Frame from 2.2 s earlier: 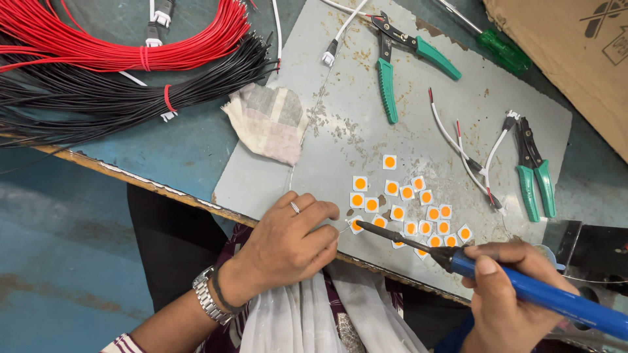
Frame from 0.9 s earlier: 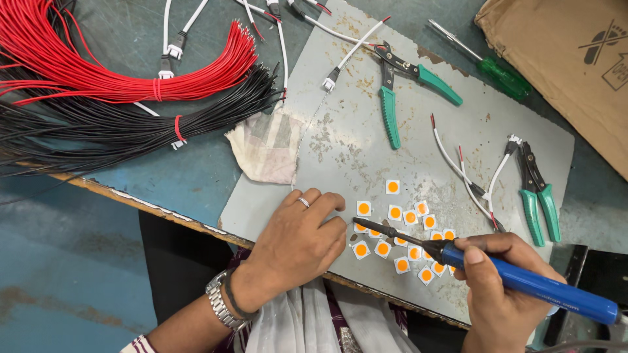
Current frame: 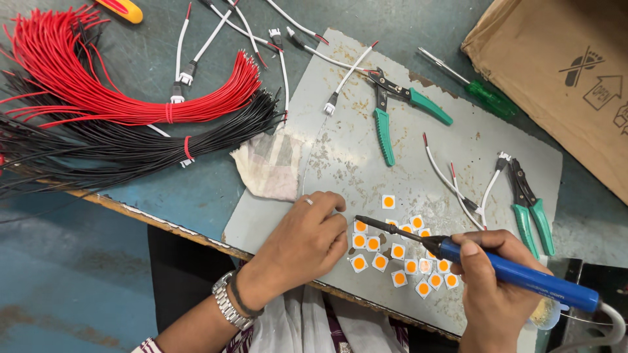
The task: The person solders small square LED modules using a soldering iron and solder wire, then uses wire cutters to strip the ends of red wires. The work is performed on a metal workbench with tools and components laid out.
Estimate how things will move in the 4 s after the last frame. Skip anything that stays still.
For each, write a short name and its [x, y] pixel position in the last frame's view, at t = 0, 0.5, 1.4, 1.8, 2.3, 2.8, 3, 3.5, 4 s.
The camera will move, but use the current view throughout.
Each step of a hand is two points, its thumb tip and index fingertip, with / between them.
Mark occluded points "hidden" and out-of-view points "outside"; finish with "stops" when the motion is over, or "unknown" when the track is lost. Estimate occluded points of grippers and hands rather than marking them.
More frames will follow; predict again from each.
blue soldering iron: [476, 258] [474, 258] [483, 277] [485, 280] [485, 283] [494, 295] [492, 297] [503, 300] [501, 302]
strand of solder wire: [302, 178] [303, 179] [313, 185] [318, 186] [322, 189] [311, 196] [315, 196] [316, 195] [321, 194]
left hand: [343, 235]/[337, 231] [341, 235]/[338, 232] [352, 248]/[347, 245] [352, 250]/[349, 247] [351, 258]/[346, 252] [351, 263]/[346, 253] [352, 263]/[348, 256] [354, 267]/[348, 263] [364, 266]/[357, 265]
right hand: [469, 242]/[464, 242] [465, 244]/[461, 241] [477, 260]/[472, 260] [477, 264]/[474, 263] [475, 267]/[471, 265] [479, 277]/[478, 276] [476, 277]/[475, 276] [488, 280]/[487, 280] [492, 282]/[489, 283]

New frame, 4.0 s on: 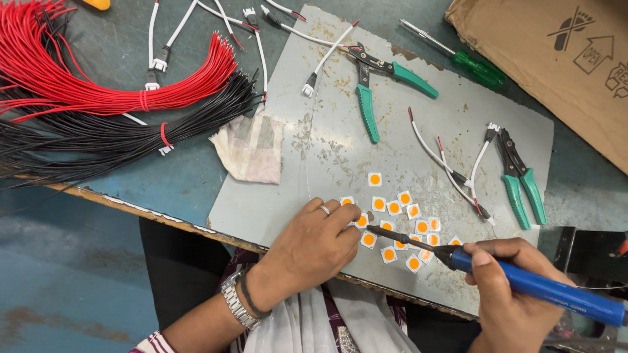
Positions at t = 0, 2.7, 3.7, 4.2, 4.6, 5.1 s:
blue soldering iron: [491, 270] hidden [500, 210] [493, 208] [503, 215] [487, 223]
strand of solder wire: [307, 175] hidden [345, 107] stops
left hand: [353, 243]/[346, 242] [373, 232]/[380, 211] [353, 181]/[352, 176] [353, 181]/[352, 174] [351, 184]/[348, 178] [350, 184]/[347, 178]
right hand: [481, 251]/[478, 252] [523, 239]/[532, 231] [499, 197]/[493, 199] [486, 193]/[478, 196] [504, 205]/[497, 205] [477, 207]/[472, 208]

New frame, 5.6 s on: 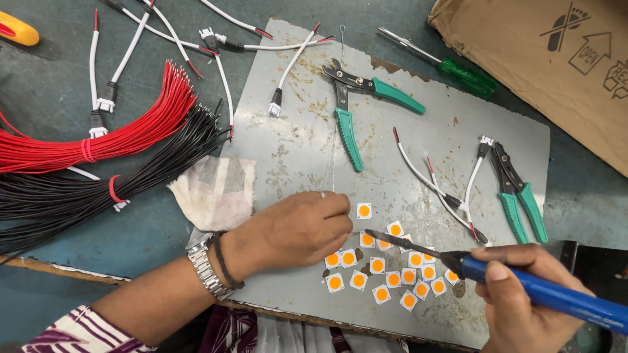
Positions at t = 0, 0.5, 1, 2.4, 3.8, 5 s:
blue soldering iron: [500, 277] [495, 277] [509, 303] [526, 310] [514, 331] [514, 339]
strand of solder wire: [334, 149] [335, 152] [343, 175] [337, 176] [338, 197] [341, 205]
left hand: [345, 239]/[336, 233] [344, 241]/[336, 236] [349, 261]/[344, 255] [345, 254]/[349, 250] [359, 278]/[356, 270] [366, 296]/[366, 287]
right hand: [496, 267]/[493, 257] [486, 263]/[482, 258] [506, 288]/[500, 284] [536, 296]/[526, 297] [494, 311]/[489, 303] [489, 318]/[489, 305]

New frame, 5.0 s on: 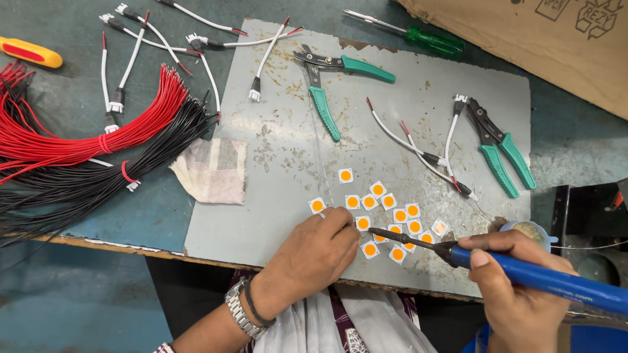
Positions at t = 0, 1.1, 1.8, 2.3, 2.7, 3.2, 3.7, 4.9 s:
blue soldering iron: [496, 267] [500, 228] [504, 235] [511, 232] [498, 212] [506, 214] [508, 226] [506, 244]
strand of solder wire: [323, 167] [329, 150] [331, 155] hidden hidden hidden hidden hidden
left hand: [355, 246]/[353, 237] [355, 209]/[351, 208] [357, 215]/[355, 213] [355, 195]/[358, 189] [351, 188]/[354, 188] [352, 188]/[358, 187] [362, 200]/[369, 198] [362, 212]/[365, 211]
right hand: [470, 251]/[471, 241] [486, 211]/[481, 210] [490, 219]/[486, 215] [503, 215]/[497, 212] [482, 195]/[480, 190] [493, 196]/[486, 189] [493, 209]/[488, 204] [488, 228]/[483, 220]

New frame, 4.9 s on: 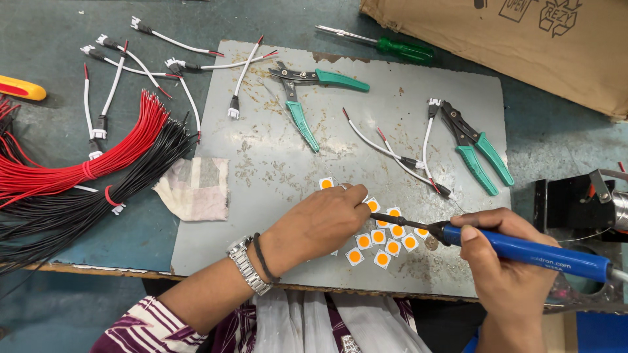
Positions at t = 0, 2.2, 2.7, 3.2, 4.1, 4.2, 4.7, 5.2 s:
blue soldering iron: [486, 241] hidden outside hidden hidden hidden hidden hidden
large bundle of red wires: [80, 172] [89, 92] hidden hidden [210, 331] [211, 330] [216, 332] [205, 342]
left hand: [347, 219]/[351, 218] [140, 155]/[114, 152] unknown
right hand: [468, 227]/[463, 219] outside outside outside outside/[205, 351] outside/[209, 352] [219, 350]/outside [225, 348]/[214, 351]

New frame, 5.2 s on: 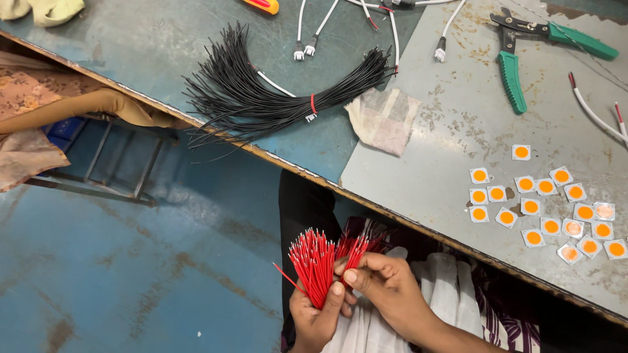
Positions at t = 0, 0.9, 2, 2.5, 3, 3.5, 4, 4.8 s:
strand of solder wire: [569, 41] [569, 41] [569, 41] [569, 41] [569, 41] [569, 41] [569, 41] outside
large bundle of red wires: [314, 267] [319, 258] [245, 71] stops
small bunch of red wires: [354, 257] [366, 246] [379, 273] [419, 247] [428, 244] [430, 250] [440, 245] [414, 223]
left hand: [337, 284]/[337, 268] [337, 271]/[346, 260] [352, 307]/[357, 263] [398, 270]/[407, 252] [418, 264]/[426, 256] [426, 259]/[431, 248] [435, 254]/[441, 253] [405, 227]/[419, 235]
right hand: [350, 274]/[337, 272] [368, 249]/[358, 251] [378, 297]/[362, 284] [410, 260]/[437, 205] [431, 249]/[438, 208] [445, 242]/[436, 221] [468, 215]/[469, 175] [495, 73]/[529, 11]

